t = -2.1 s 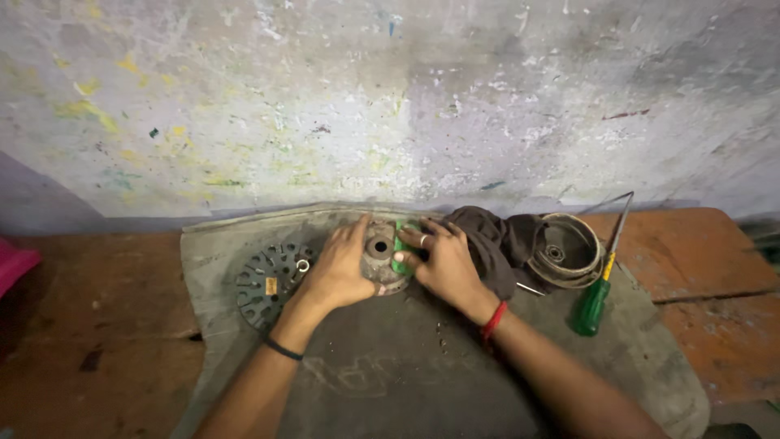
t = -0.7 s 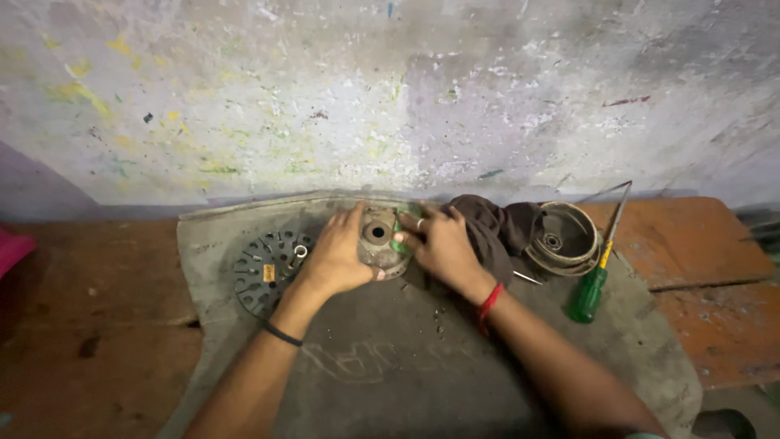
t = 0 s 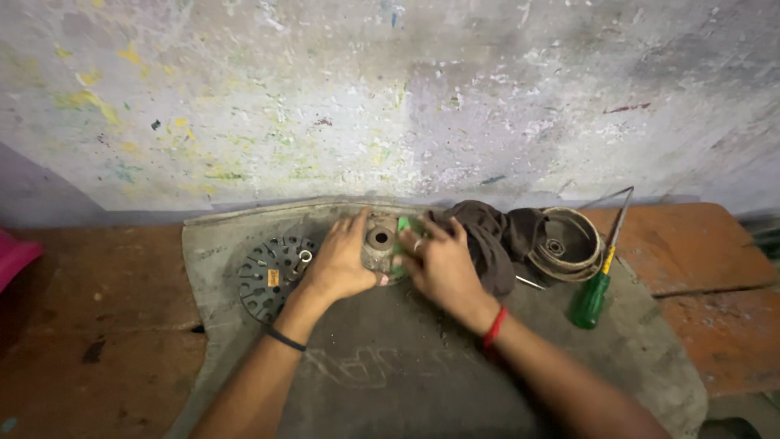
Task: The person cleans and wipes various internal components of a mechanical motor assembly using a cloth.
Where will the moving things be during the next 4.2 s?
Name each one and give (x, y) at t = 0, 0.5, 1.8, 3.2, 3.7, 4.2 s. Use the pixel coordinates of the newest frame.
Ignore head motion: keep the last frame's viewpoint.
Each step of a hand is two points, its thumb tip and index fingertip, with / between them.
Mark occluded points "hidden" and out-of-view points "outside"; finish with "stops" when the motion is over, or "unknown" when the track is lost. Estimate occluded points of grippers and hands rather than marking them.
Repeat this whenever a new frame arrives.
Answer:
round metal motor end cover: (380, 246) (381, 247) (382, 247) (367, 216) (377, 227) (402, 240)
green-backed sandpaper piece: (406, 243) (409, 232) (412, 226) (459, 201) (439, 210) (401, 237)
left hand: (386, 280)/(362, 206) (383, 276)/(365, 206) (388, 279)/(366, 206) (321, 206)/(385, 197) (336, 205)/(387, 198) (354, 225)/(409, 226)
right hand: (399, 257)/(402, 231) (403, 253)/(407, 232) (400, 249)/(402, 221) (488, 195)/(478, 191) (459, 216)/(461, 204) (393, 264)/(394, 251)

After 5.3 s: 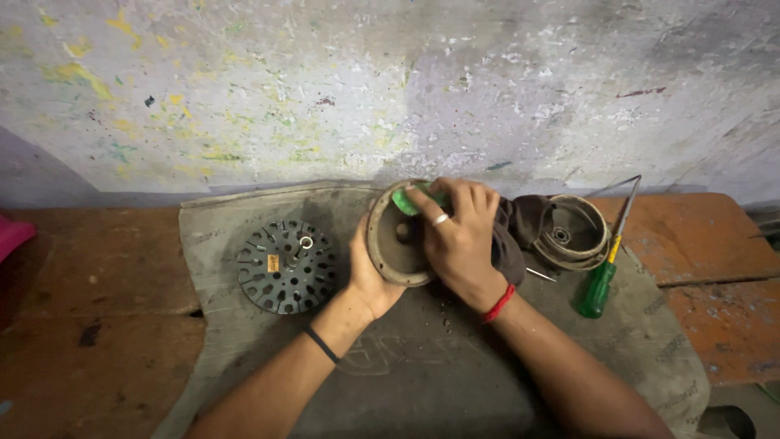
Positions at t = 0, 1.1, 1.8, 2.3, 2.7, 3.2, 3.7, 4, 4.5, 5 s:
round metal motor end cover: (411, 233) (408, 233) (392, 220) (403, 231) (404, 235) (406, 250) (407, 245) (406, 252) (407, 232) (413, 241)
green-backed sandpaper piece: (414, 201) (404, 202) (435, 220) (427, 203) (432, 191) (425, 223) (431, 209) (418, 233) (454, 205) (445, 199)
left hand: (366, 209)/(412, 200) (365, 212)/(415, 209) (390, 210)/(387, 186) (399, 214)/(410, 204) (397, 213)/(418, 214) (393, 215)/(419, 225) (390, 216)/(421, 222) (391, 214)/(421, 219) (392, 215)/(416, 202) (403, 224)/(425, 208)
right hand: (432, 213)/(410, 189) (423, 208)/(403, 195) (440, 221)/(427, 211) (449, 218)/(421, 197) (446, 207)/(428, 186) (441, 229)/(424, 215) (444, 217)/(431, 200) (437, 233)/(420, 224) (464, 192)/(457, 178) (451, 201)/(439, 190)

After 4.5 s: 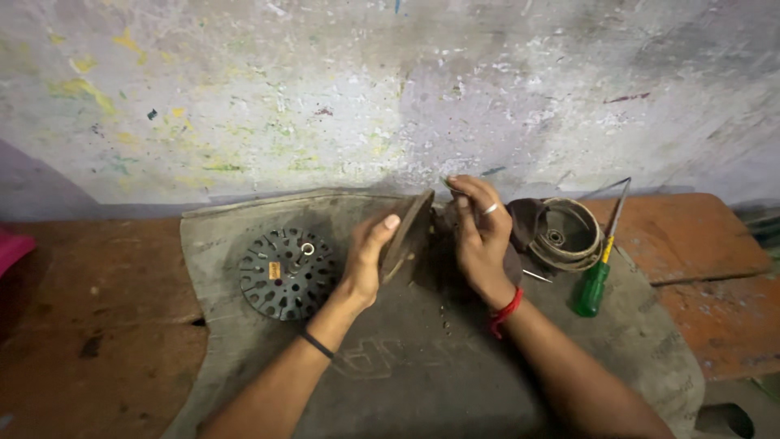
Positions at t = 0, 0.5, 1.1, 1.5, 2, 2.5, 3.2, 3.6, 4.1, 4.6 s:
round metal motor end cover: (406, 235) (412, 244) (402, 251) (404, 245) (406, 250) (414, 246) (391, 226) (382, 240) stops
green-backed sandpaper piece: (451, 207) (442, 201) (420, 224) (431, 206) (425, 220) (445, 205) (482, 181) (432, 195) (405, 228) (405, 225)
left hand: (391, 219)/(414, 206) (402, 227)/(422, 212) (386, 220)/(419, 219) (393, 219)/(420, 224) (400, 224)/(423, 223) (398, 230)/(421, 217) (413, 254)/(386, 192) (405, 267)/(373, 198) (402, 279)/(380, 194) (398, 272)/(374, 192)
right hand: (460, 195)/(453, 182) (448, 204)/(437, 193) (442, 230)/(426, 224) (446, 215)/(436, 203) (445, 229)/(427, 216) (448, 204)/(436, 190) (488, 178)/(481, 170) (442, 203)/(428, 189) (428, 250)/(407, 239) (420, 258)/(404, 234)

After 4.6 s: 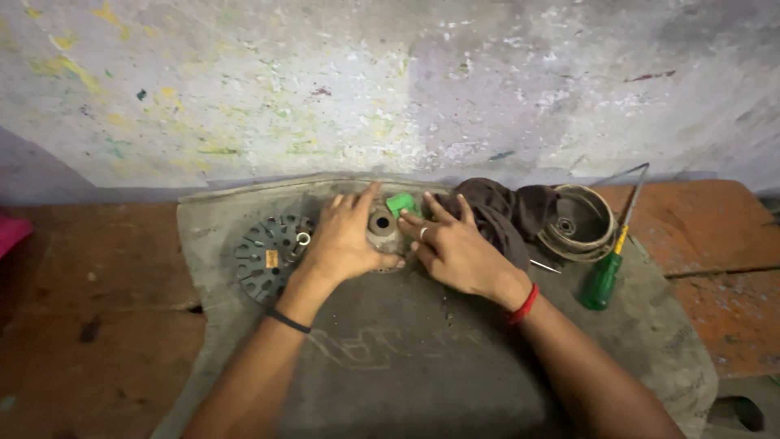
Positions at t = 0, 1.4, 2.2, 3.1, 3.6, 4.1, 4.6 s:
right hand: (420, 249)/(403, 224) (400, 235)/(398, 213) (399, 227)/(392, 203) (404, 228)/(393, 207) (397, 232)/(395, 210) stops

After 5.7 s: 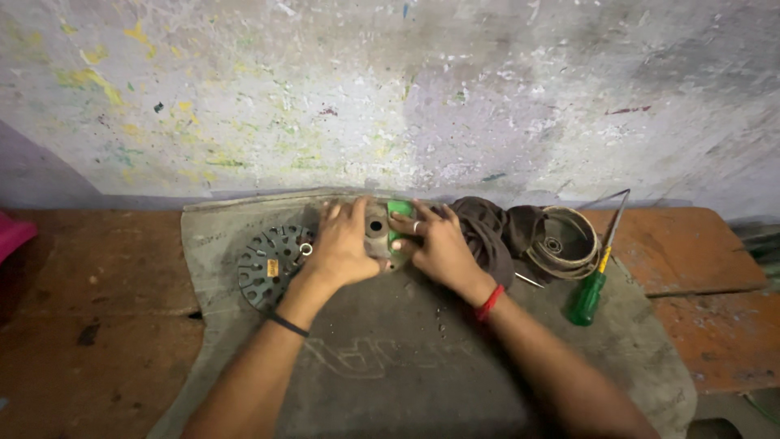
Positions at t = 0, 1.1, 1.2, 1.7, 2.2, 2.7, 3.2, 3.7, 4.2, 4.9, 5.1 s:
left hand: (388, 266)/(365, 191) (387, 272)/(376, 194) (386, 283)/(387, 205) (377, 275)/(376, 204) (397, 280)/(374, 201) (396, 274)/(377, 201) (399, 275)/(372, 200) (397, 272)/(375, 203) (396, 269)/(368, 196) stops

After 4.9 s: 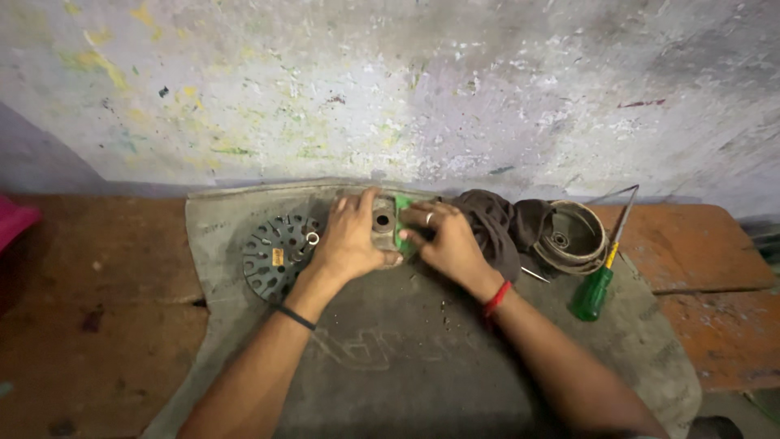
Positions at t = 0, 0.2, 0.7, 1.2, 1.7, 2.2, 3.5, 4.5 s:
right hand: (404, 237)/(404, 217) (403, 241)/(398, 219) (393, 318)/(384, 314) (456, 346)/(448, 333) (472, 346)/(467, 325) (476, 337)/(473, 312) (407, 244)/(395, 207) (413, 249)/(395, 213)

